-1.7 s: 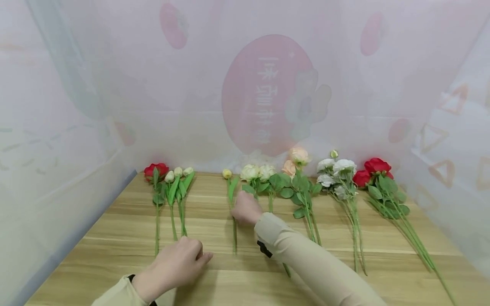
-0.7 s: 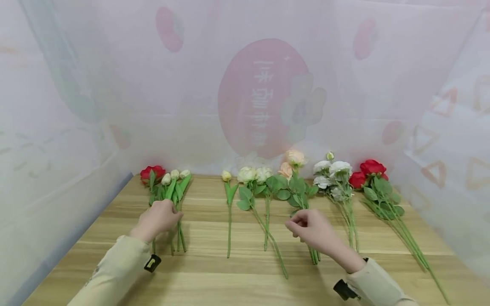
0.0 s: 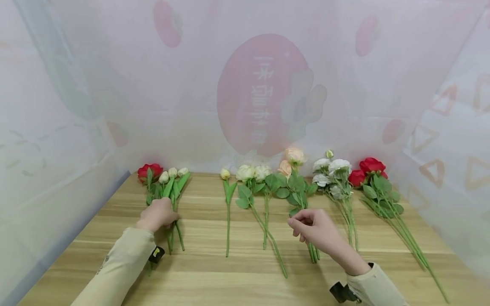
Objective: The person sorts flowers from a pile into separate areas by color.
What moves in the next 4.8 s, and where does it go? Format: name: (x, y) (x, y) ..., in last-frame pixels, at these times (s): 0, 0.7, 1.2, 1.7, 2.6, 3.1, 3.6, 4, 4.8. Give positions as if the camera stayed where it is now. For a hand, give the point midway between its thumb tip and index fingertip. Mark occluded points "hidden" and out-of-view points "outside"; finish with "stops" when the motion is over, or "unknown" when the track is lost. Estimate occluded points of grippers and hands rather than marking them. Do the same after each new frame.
white tulip: (175, 203) (175, 204) (183, 202) (218, 192) (266, 216) (252, 211) (230, 204) (228, 205) (225, 208)
left hand: (169, 218) (165, 216) (174, 209) (210, 211) (256, 245) (237, 236) (209, 238) (209, 242) (199, 244)
right hand: (281, 222) (280, 223) (280, 224) (278, 224) (257, 230) (241, 218) (228, 211) stops

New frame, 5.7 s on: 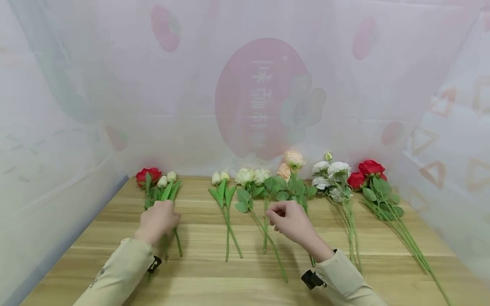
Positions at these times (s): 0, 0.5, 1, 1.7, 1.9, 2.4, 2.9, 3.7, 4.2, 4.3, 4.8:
white tulip: (172, 202) (172, 202) (171, 210) (180, 207) (185, 197) (220, 199) (245, 211) (228, 206) stops
left hand: (168, 218) (170, 223) (166, 226) (170, 218) (179, 212) (215, 214) (239, 234) (209, 244) (204, 257) stops
right hand: (260, 215) (261, 214) (260, 216) (260, 217) (260, 217) (254, 219) (239, 221) (226, 213) stops

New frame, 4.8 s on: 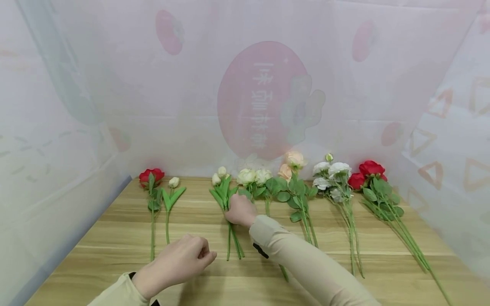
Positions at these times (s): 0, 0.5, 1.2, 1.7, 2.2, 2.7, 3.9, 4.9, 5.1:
white tulip: (167, 215) (167, 215) (167, 215) (167, 215) (167, 215) (170, 214) (202, 192) (244, 217) (244, 219)
left hand: (204, 259) (202, 255) (213, 249) (190, 228) (163, 224) (160, 231) (194, 216) (235, 245) (236, 248)
right hand: (225, 213) (230, 212) (267, 226) (270, 225) (270, 226) (269, 227) (267, 230) (236, 233) (235, 232)

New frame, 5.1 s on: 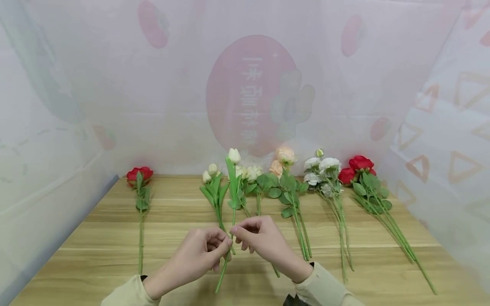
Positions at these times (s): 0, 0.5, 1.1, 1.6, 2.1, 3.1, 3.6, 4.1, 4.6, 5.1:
white tulip: (234, 217) (224, 218) (214, 202) (215, 203) (217, 205) stops
left hand: (226, 246) (205, 234) (192, 237) (191, 248) (191, 254) (174, 238) (166, 230) (136, 220) (131, 226) (130, 229)
right hand: (225, 230) (217, 225) (209, 205) (212, 205) (211, 208) (251, 210) (276, 216) (285, 214) stops

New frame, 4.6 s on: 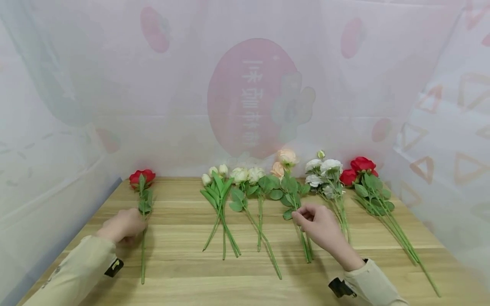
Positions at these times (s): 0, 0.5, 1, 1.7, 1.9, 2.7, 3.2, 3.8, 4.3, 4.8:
red rose: (144, 216) (142, 217) (151, 201) (206, 184) (224, 186) (243, 204) (254, 200) (339, 174) (378, 183) hidden
left hand: (134, 228) (133, 231) (143, 218) (205, 213) (225, 221) (245, 232) (239, 228) (204, 219) (201, 219) unknown
right hand: (286, 217) (286, 217) (285, 219) (266, 226) (258, 230) (244, 261) (259, 254) (329, 215) (373, 213) unknown

